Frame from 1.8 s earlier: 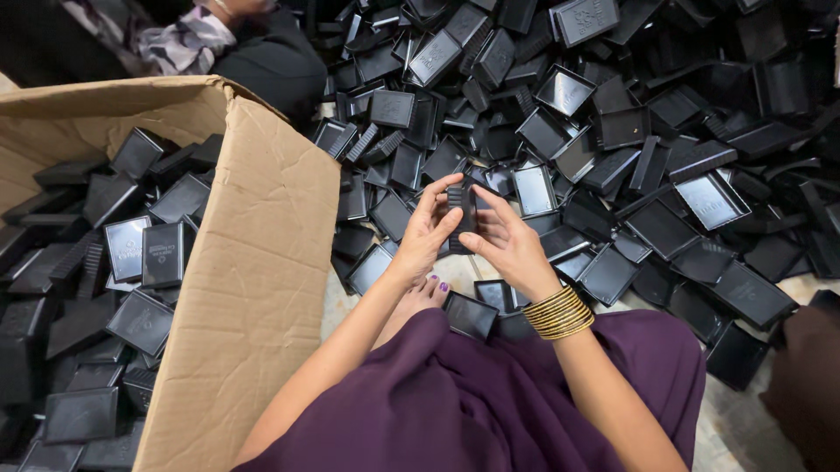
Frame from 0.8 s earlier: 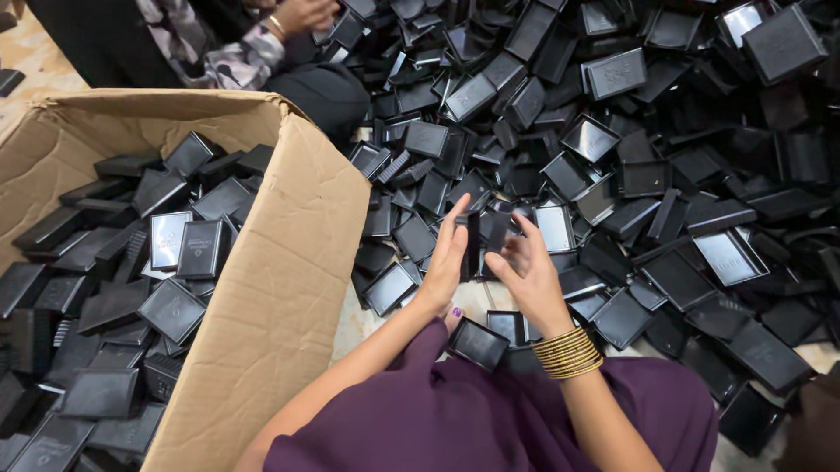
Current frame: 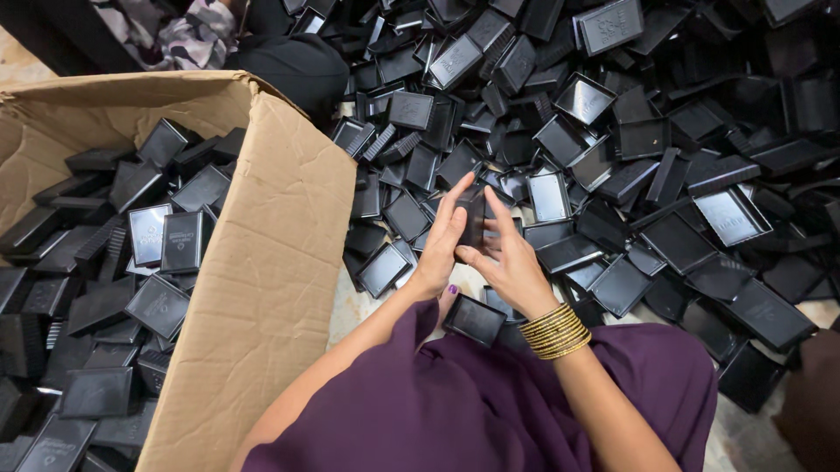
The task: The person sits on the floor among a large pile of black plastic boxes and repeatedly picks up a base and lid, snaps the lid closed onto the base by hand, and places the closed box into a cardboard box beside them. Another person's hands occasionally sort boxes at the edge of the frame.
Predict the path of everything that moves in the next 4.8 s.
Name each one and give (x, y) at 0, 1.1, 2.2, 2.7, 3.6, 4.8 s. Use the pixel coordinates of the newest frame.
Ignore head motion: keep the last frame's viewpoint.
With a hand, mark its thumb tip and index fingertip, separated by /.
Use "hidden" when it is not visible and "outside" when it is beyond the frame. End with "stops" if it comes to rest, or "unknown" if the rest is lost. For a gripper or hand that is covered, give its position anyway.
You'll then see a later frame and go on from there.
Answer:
black ribbed plastic box base: (465, 218) (354, 191) hidden hidden hidden hidden
black plastic box lid: (475, 216) (360, 186) hidden hidden hidden hidden
black plastic box base: hidden hidden (452, 227) (411, 225) (436, 231) (454, 228)
black plastic box lid: hidden hidden hidden (491, 216) (470, 212) (461, 224)
left hand: (457, 208)/(469, 178) (316, 187)/(326, 182) (424, 205)/(418, 192) (371, 202)/(379, 181) (412, 205)/(432, 183) (442, 203)/(446, 199)
right hand: (459, 252)/(491, 189) (506, 241)/(516, 216) (469, 265)/(473, 208) (507, 219)/(510, 218) (469, 242)/(489, 194) (459, 264)/(474, 193)

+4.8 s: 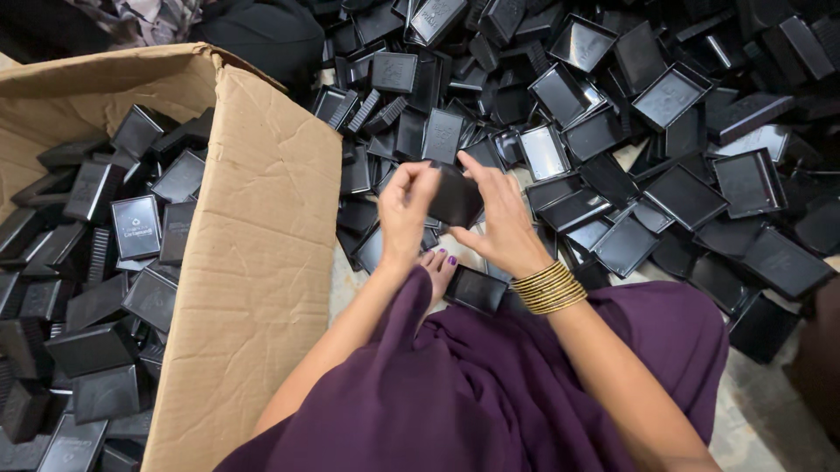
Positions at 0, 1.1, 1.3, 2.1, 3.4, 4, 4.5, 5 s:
black plastic box base: hidden (467, 224) (449, 193) (420, 205) (430, 193) (445, 207) (422, 215) hidden
black plastic box lid: (483, 156) (483, 156) (483, 156) (482, 164) (437, 191) (448, 202) (427, 206) hidden
left hand: (433, 171)/(437, 166) (374, 159)/(380, 139) (450, 181)/(453, 154) (389, 178)/(418, 165) (406, 176)/(428, 159) (438, 182)/(429, 192) (421, 197)/(412, 214) (283, 154)/(317, 144)
right hand: (456, 235)/(465, 158) (489, 221)/(487, 214) (470, 204)/(462, 187) (480, 203)/(487, 176) (437, 228)/(448, 171) (449, 231)/(455, 178) (440, 230)/(449, 214) (572, 205)/(569, 183)

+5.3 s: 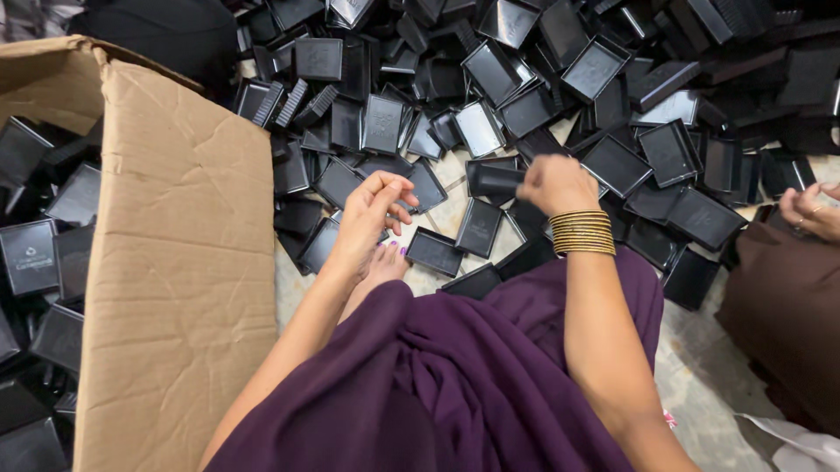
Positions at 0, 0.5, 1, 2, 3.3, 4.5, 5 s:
black plastic box base: (496, 180) (474, 191) (374, 212) (385, 199) (430, 157) (241, 166) outside
black plastic box lid: hidden hidden (472, 178) (422, 166) (431, 153) (240, 161) outside
left hand: (395, 181)/(407, 187) (417, 199)/(413, 178) (331, 181)/(362, 177) (352, 177)/(371, 153) (388, 180)/(391, 166) (409, 233)/(407, 217) (313, 226)/(273, 242)
right hand: (521, 200)/(533, 180) (471, 155)/(468, 142) (485, 194)/(483, 187) (421, 194)/(434, 147) (429, 173)/(428, 145) (269, 202)/(251, 162) (257, 136)/(238, 122)

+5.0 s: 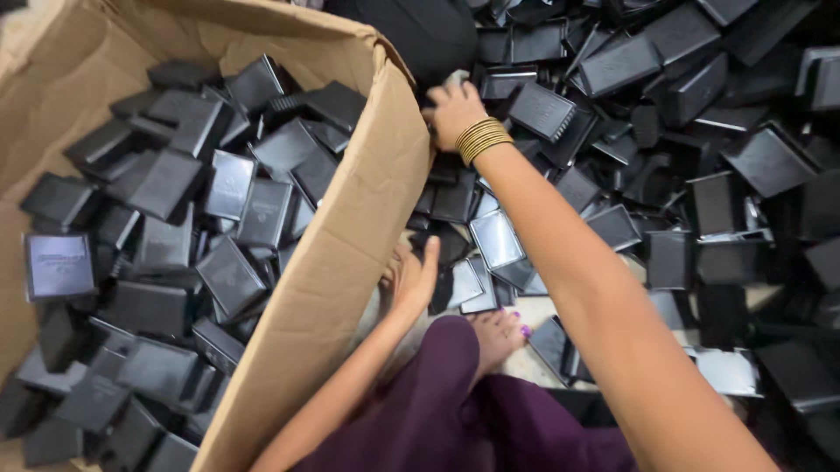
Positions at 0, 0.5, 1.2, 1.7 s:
closed black ribbed plastic box: (542, 111) (638, 139) hidden hidden
left hand: (437, 242)/(393, 234) (543, 260)/(551, 238) (520, 169)/(519, 148) (501, 183)/(506, 173)
right hand: (432, 138)/(421, 118) (571, 171)/(569, 162) (452, 325)/(445, 296) (667, 244)/(667, 239)

